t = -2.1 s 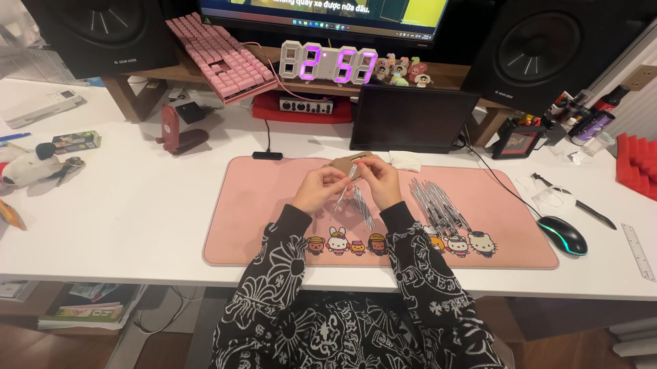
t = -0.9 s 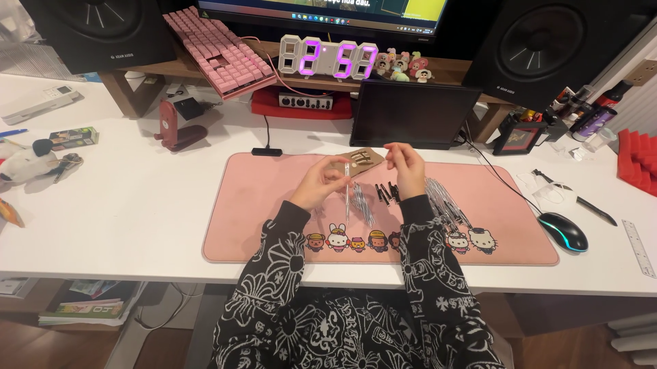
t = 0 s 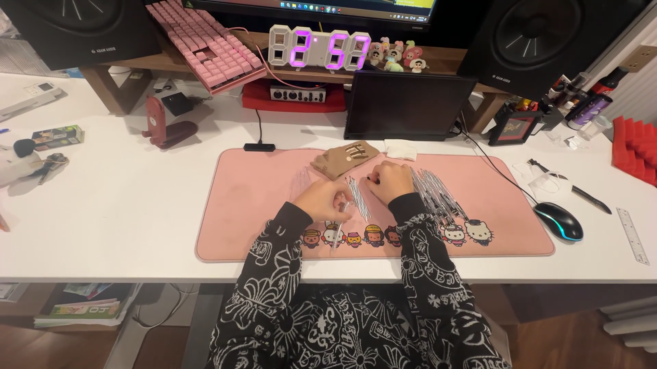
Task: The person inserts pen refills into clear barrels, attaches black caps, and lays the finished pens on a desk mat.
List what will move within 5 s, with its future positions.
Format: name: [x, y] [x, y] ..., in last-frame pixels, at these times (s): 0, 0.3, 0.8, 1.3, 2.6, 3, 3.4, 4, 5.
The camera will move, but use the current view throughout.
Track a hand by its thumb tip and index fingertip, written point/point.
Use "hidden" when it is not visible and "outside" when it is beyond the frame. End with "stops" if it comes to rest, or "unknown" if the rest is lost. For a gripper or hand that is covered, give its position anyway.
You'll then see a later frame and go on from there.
black pen cap: [374, 180] [369, 180] [355, 170] [349, 163] [320, 148] [338, 145] [339, 152] hidden [337, 156]
left hand: [348, 220]/[349, 203] [348, 222]/[346, 205] [352, 183]/[346, 182] [353, 177]/[351, 177] [322, 159]/[322, 156] [337, 154]/[336, 151] [341, 157]/[342, 155] [341, 162]/[341, 157] [337, 160]/[338, 155]
right hand: [368, 183]/[374, 182] [367, 180]/[373, 182] [355, 162]/[352, 161] [353, 161]/[347, 162] [365, 152]/[372, 146] [360, 142]/[365, 143] [352, 143]/[344, 143] [347, 145]/[342, 151] [338, 150]/[338, 152]

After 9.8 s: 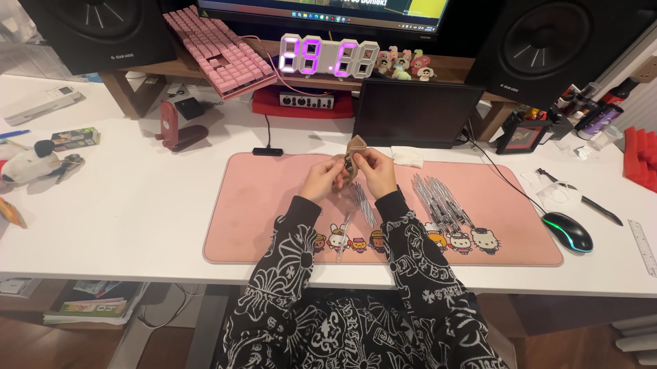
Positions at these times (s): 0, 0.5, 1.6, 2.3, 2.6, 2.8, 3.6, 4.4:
left hand: [342, 160]/[347, 173] [339, 158]/[346, 173] [346, 161]/[346, 169] [345, 162]/[345, 166] [344, 156]/[346, 166] [343, 158]/[345, 167] [348, 162]/[342, 161] [331, 151]/[333, 149]

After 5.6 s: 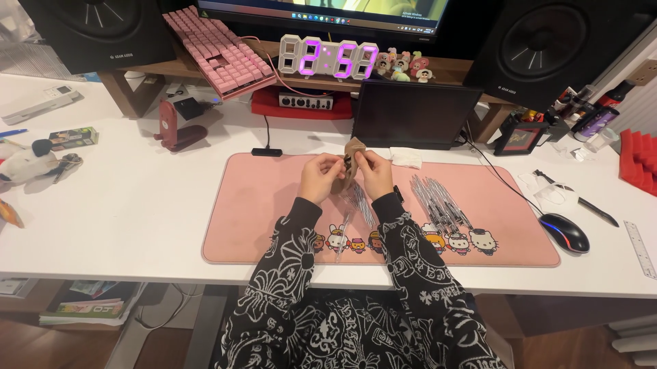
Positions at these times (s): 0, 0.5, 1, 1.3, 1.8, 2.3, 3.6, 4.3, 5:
clear pen barrel with refill: [342, 238] [342, 238] [342, 238] [342, 238] [342, 238] [342, 238] [344, 178] [346, 190] [349, 190]
black pen cap: [344, 159] [343, 157] [342, 156] [339, 150] [345, 161] [374, 147] [368, 151] [366, 155] [362, 159]
left hand: [342, 163]/[344, 159] [345, 165]/[346, 162] [334, 158]/[336, 156] [328, 154]/[330, 151] [346, 163]/[345, 162] [361, 206]/[345, 207] [353, 172]/[347, 176] [358, 173]/[359, 172] [359, 176]/[362, 174]
right hand: [355, 152]/[352, 159] [348, 159]/[352, 161] [355, 154]/[352, 158] [366, 152]/[366, 144] [343, 164]/[342, 159] [377, 146]/[372, 150] [375, 147]/[376, 143] [373, 148]/[372, 141] [368, 153]/[366, 144]

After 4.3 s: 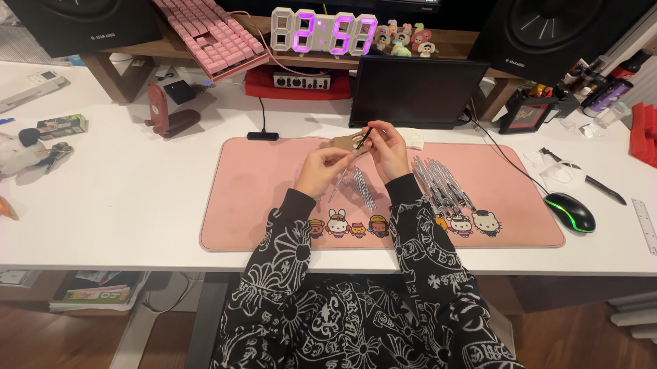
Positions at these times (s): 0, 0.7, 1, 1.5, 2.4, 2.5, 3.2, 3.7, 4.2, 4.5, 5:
clear pen barrel with refill: [344, 175] [346, 175] [344, 177] [342, 178] [351, 166] [355, 163] [352, 161] [351, 155] [341, 141] [322, 138] [335, 146]
black pen cap: [364, 137] [361, 141] [355, 144] [352, 145] [361, 138] [366, 136] [358, 135] [360, 132] [359, 135] [344, 147] [352, 157]
left hand: [356, 157]/[357, 155] [357, 159]/[360, 157] [356, 157]/[356, 154] [352, 153]/[352, 151] [356, 160]/[360, 160] [357, 164]/[362, 165] [354, 161]/[356, 160] [355, 159]/[356, 158] [340, 146]/[338, 136] [311, 131]/[318, 131] [322, 136]/[331, 142]
right hand: [372, 130]/[370, 122] [366, 135]/[364, 125] [357, 140]/[354, 130] [352, 143]/[349, 137] [362, 137]/[361, 125] [369, 133]/[369, 123] [351, 145]/[358, 125] [355, 143]/[361, 117] [367, 135]/[368, 125] [353, 145]/[344, 141] [366, 154]/[339, 143]

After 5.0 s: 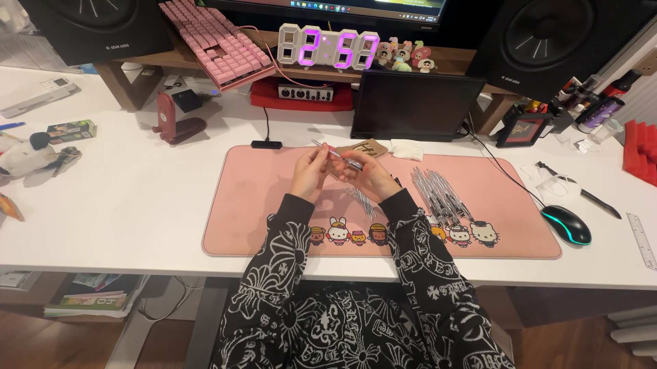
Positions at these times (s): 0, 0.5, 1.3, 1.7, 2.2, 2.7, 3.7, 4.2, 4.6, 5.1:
clear pen barrel with refill: [337, 155] [333, 154] [332, 165] [343, 171] [357, 140] [333, 152] [340, 161] [442, 207] [440, 205] hidden
black pen cap: [353, 166] [350, 166] [336, 185] [334, 183] [340, 141] [321, 134] hidden hidden hidden hidden
left hand: [324, 145]/[332, 151] [322, 142]/[330, 148] [328, 144]/[338, 153] [345, 159]/[354, 164] [312, 135]/[332, 142] [328, 146]/[336, 145] [322, 144]/[328, 141] [319, 161]/[321, 157] [288, 168]/[286, 167] [291, 187]/[285, 189]
right hand: [367, 163]/[341, 152] [361, 160]/[340, 153] [360, 153]/[346, 142] [358, 149]/[353, 151] [385, 138]/[379, 136] [360, 155]/[346, 150] [358, 177]/[358, 169] [446, 201]/[450, 198] [444, 200]/[452, 197] [381, 149]/[387, 143]

